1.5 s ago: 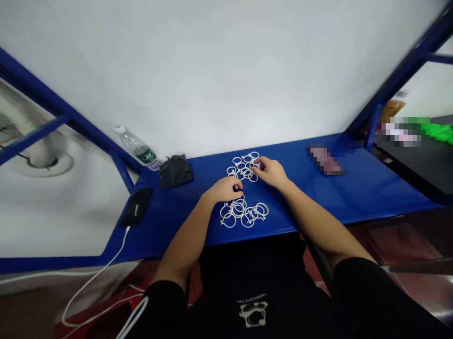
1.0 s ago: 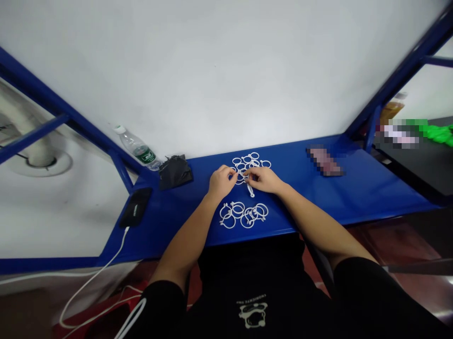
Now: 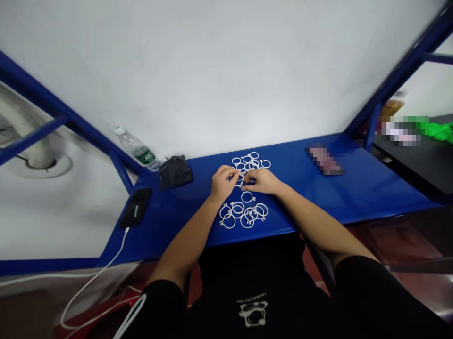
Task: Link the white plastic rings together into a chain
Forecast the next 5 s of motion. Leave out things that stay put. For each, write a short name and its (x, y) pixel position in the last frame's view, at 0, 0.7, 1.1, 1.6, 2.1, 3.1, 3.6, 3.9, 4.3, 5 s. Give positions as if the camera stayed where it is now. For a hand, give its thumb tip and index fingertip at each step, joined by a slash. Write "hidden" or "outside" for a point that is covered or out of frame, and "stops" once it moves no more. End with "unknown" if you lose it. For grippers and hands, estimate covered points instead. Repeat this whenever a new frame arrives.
white plastic ring: (247, 197) (247, 197) (247, 197) (247, 197) (247, 197) (240, 176) (241, 179) (242, 177) hidden hidden
left hand: (238, 172)/(238, 173) (238, 171)/(240, 171) (244, 178)/(243, 179) (242, 178)/(244, 180) (243, 180)/(244, 181) (237, 174)/(239, 174) (244, 177)/(243, 177) (242, 176)/(243, 174) (250, 189)/(248, 184) (262, 212)/(264, 198)
right hand: (242, 189)/(247, 184) (248, 175)/(247, 177) (249, 179)/(247, 181) (247, 179)/(251, 183) (248, 178)/(252, 182) (245, 175)/(241, 173) (246, 177)/(243, 177) (246, 174)/(243, 174) (250, 168)/(247, 164) (248, 171)/(246, 172)

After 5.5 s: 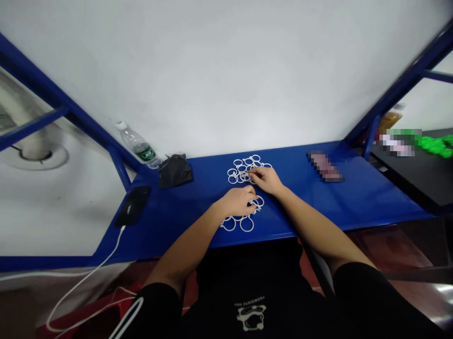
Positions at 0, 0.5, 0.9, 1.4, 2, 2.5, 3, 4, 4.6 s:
white plastic ring: (258, 202) (249, 179) (247, 177) (247, 179) (246, 176) hidden hidden hidden hidden
white plastic ring: (258, 216) (258, 216) (258, 216) (258, 216) (258, 216) (250, 200) (248, 199) (248, 196) (244, 182)
left hand: (254, 206)/(259, 202) (248, 184)/(248, 183) (246, 178)/(246, 176) (246, 179)/(247, 179) (246, 180)/(245, 169) (252, 196)/(250, 196) (250, 189)/(248, 192) (256, 201)/(254, 197) (245, 177)/(247, 177)

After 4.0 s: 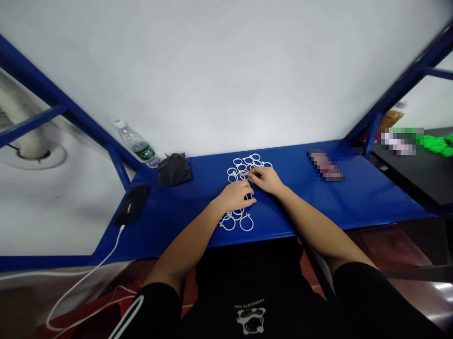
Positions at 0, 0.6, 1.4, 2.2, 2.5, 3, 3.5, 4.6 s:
white plastic ring: (248, 195) (244, 181) (246, 179) hidden hidden hidden hidden hidden
white plastic ring: (245, 200) (245, 200) (245, 200) (242, 194) (241, 180) (244, 180) (244, 178) hidden
white plastic ring: (238, 208) (238, 208) (238, 208) (238, 208) (238, 208) (238, 208) (238, 208) (242, 184)
left hand: (255, 200)/(254, 196) (245, 176)/(247, 176) (244, 178)/(245, 174) (241, 187)/(242, 190) (235, 175)/(237, 175) (243, 179)/(244, 180) (241, 178)/(242, 177) (239, 187)/(239, 188)
right hand: (249, 175)/(249, 177) (249, 177)/(246, 177) (250, 176)/(250, 178) (251, 172)/(252, 175) (245, 181)/(244, 177) (246, 181)/(245, 181) (247, 178)/(246, 178) (245, 187)/(242, 183)

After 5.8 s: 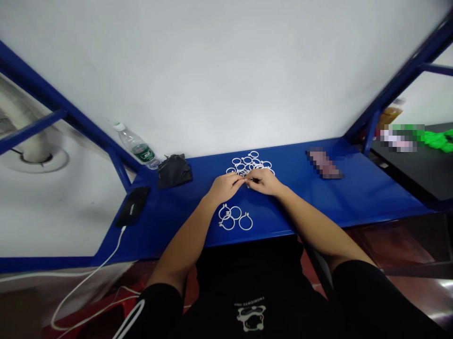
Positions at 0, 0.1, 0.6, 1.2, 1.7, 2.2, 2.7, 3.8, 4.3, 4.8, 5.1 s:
white plastic ring: (246, 222) (246, 222) (246, 222) (247, 211) (245, 180) (244, 184) (240, 189) hidden hidden hidden hidden
white plastic ring: (225, 213) (225, 213) (225, 213) (225, 213) (225, 213) (225, 213) (225, 213) (230, 192) (243, 184) stops
left hand: (243, 179)/(244, 182) (243, 181)/(244, 184) (248, 200)/(239, 197) (250, 208)/(245, 204) (243, 180)/(244, 177) (245, 178)/(236, 175) (244, 182)/(235, 178) (230, 188)/(228, 190) (241, 184)/(237, 188) (244, 191)/(242, 191) (244, 192)/(242, 190)
right hand: (246, 181)/(244, 182) (248, 182)/(245, 183) (251, 169)/(248, 164) (249, 173)/(246, 173) (245, 180)/(242, 176) (245, 180)/(244, 179) (242, 183)/(245, 183) (247, 176)/(248, 178) (246, 177)/(247, 178) (245, 187)/(243, 184) (245, 196)/(241, 185)

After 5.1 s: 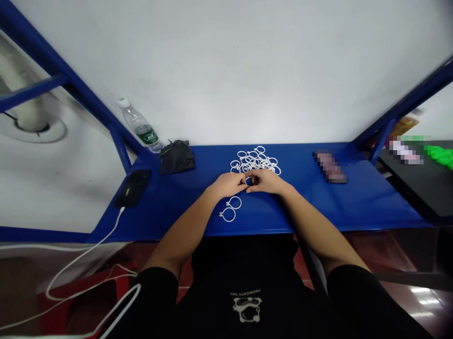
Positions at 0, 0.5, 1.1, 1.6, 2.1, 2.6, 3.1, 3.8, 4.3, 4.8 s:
white plastic ring: (250, 180) (250, 174) (249, 172) (248, 167) (249, 171) hidden hidden hidden hidden hidden
white plastic ring: (235, 202) (235, 202) (235, 202) (235, 202) (235, 202) (235, 203) (245, 176) (247, 171) (248, 173) hidden
left hand: (246, 186)/(245, 185) (247, 180)/(247, 175) (246, 171)/(244, 172) (251, 173)/(244, 172) (246, 174)/(247, 177) (236, 202)/(234, 191) (240, 172)/(243, 171) (245, 171)/(245, 174) (244, 173)/(242, 180) (238, 198)/(234, 186)
right hand: (248, 191)/(244, 179) (250, 179)/(246, 172) (252, 169)/(251, 169) (251, 172)/(249, 172) (250, 174)/(250, 177) (257, 164)/(261, 170) (245, 184)/(244, 174) (250, 174)/(247, 171) (249, 175)/(247, 174) (255, 165)/(254, 160)

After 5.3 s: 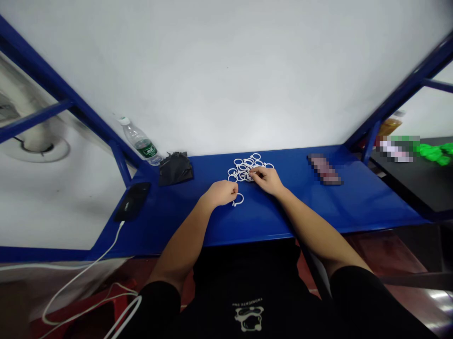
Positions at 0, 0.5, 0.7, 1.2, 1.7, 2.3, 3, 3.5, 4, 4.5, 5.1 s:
white plastic ring: (239, 199) (240, 178) (241, 178) (243, 181) (250, 190) (249, 186) (249, 183) (249, 183) (249, 183) hidden hidden
white plastic ring: hidden hidden hidden hidden hidden hidden hidden hidden (237, 167) (243, 180) (237, 182)
left hand: (235, 195)/(235, 197) (235, 175)/(234, 177) (239, 175)/(234, 185) (241, 174)/(236, 186) (250, 196)/(242, 167) unknown
right hand: (250, 174)/(249, 173) (244, 184)/(242, 178) (247, 180)/(244, 179) (247, 184)/(251, 188) (252, 179)/(256, 156) (241, 181)/(243, 158) (244, 173)/(244, 160) (244, 170)/(241, 161) (241, 165)/(240, 178) (238, 186)/(240, 189) (235, 190)/(240, 191)

